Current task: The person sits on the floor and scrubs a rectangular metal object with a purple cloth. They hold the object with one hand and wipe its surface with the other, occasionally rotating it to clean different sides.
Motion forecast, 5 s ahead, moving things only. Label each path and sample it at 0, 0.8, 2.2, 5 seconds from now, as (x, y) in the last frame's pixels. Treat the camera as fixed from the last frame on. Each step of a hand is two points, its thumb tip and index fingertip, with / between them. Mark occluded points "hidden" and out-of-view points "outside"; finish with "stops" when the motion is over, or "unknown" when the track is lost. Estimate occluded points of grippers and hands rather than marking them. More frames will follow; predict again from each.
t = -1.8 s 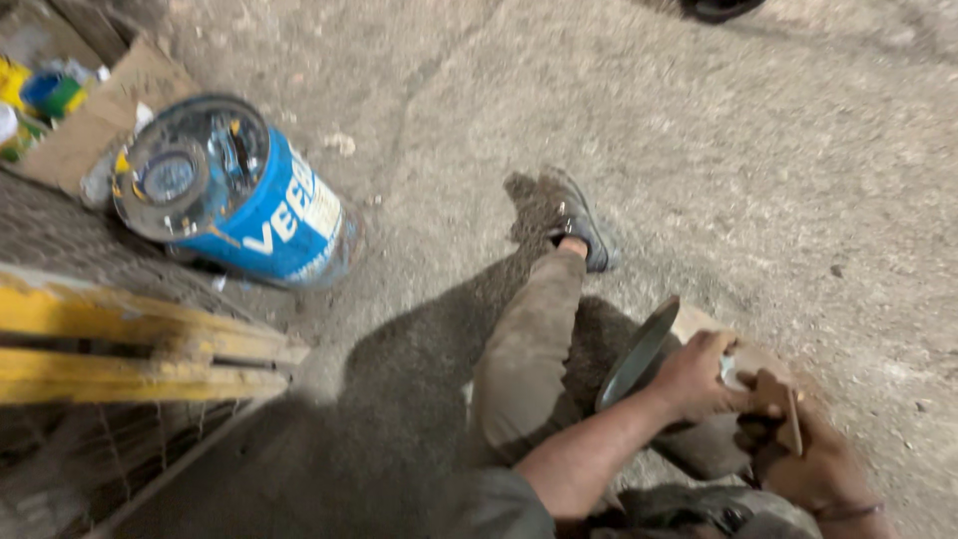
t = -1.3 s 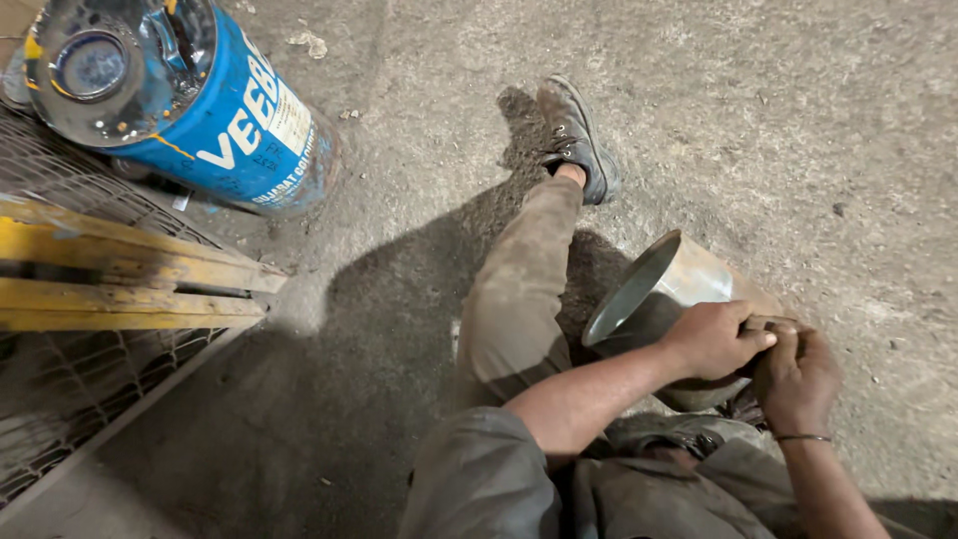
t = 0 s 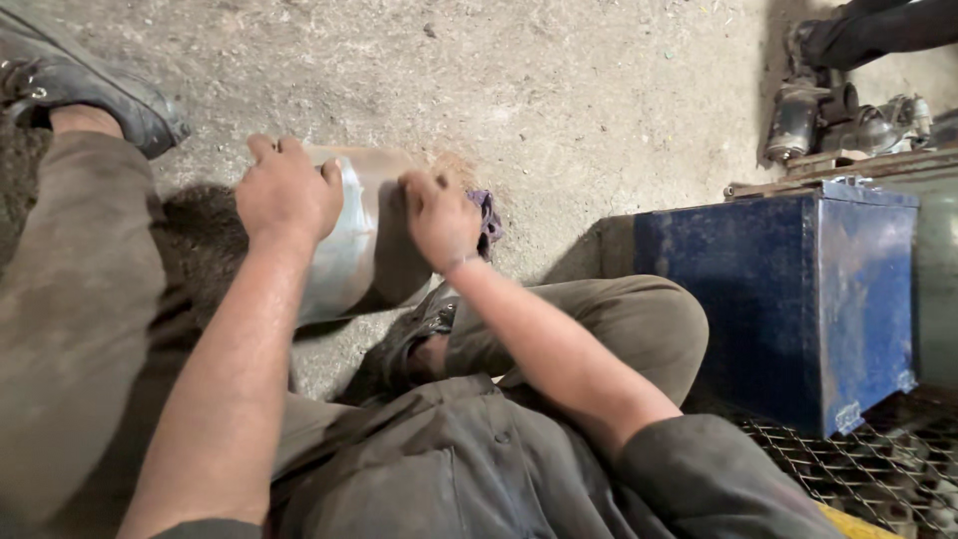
left hand: (334, 166)/(285, 154) (320, 159)/(283, 157) (311, 159)/(289, 173) unknown
right hand: (412, 186)/(406, 181) (397, 202)/(401, 198) (415, 185)/(422, 180) unknown

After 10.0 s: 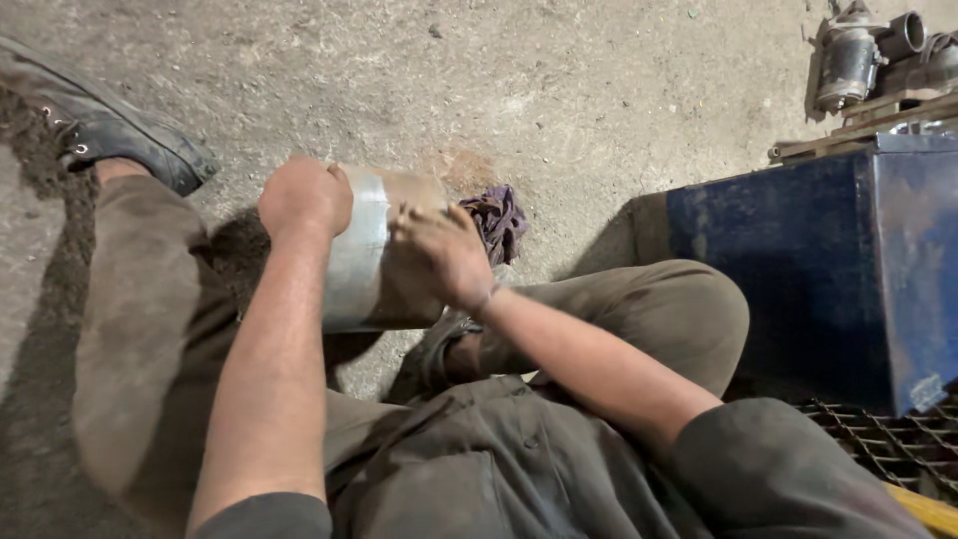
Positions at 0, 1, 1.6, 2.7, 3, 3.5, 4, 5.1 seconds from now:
small brown sandpaper piece: (400, 228) (397, 200) (398, 180) (422, 238) (431, 191) (435, 197) (421, 197) (399, 237)
left hand: (337, 168)/(313, 179) (335, 171)/(307, 177) (331, 168)/(305, 172) (317, 174)/(314, 171) stops
right hand: (404, 250)/(395, 230) (402, 210)/(391, 197) (397, 187)/(395, 181) (422, 260)/(419, 255) (426, 190)/(429, 187) (436, 199)/(437, 199) (417, 202)/(420, 194) (396, 255)/(396, 233)

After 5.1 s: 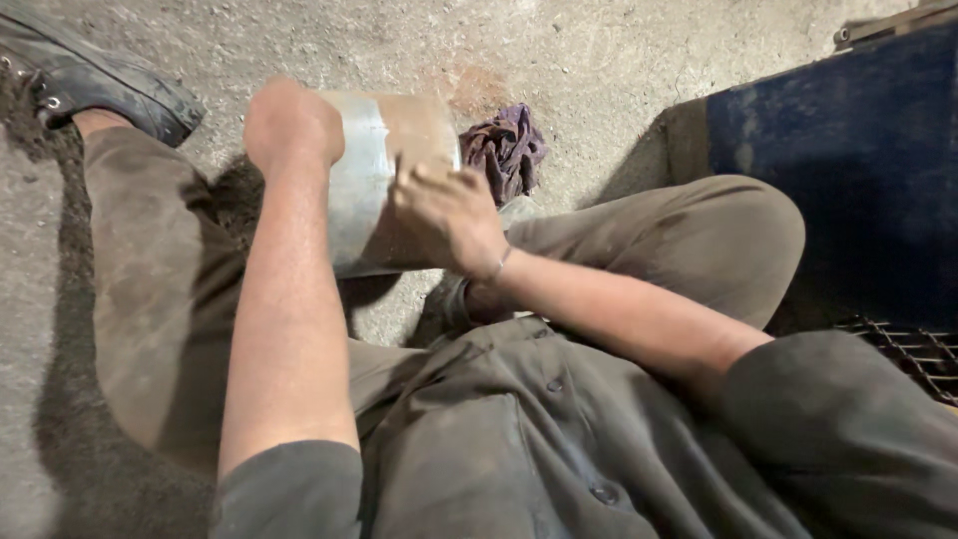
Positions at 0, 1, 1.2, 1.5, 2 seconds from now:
small brown sandpaper piece: (403, 174) (401, 171) (397, 131) (403, 151) (405, 172)
left hand: (307, 114)/(302, 108) (307, 111)/(298, 112) (308, 110)/(300, 109) (318, 110)/(308, 118) (324, 126)/(321, 131)
right hand: (402, 194)/(399, 171) (412, 194)/(398, 174) (407, 142)/(398, 131) (418, 161)/(409, 149) (418, 195)/(409, 183)

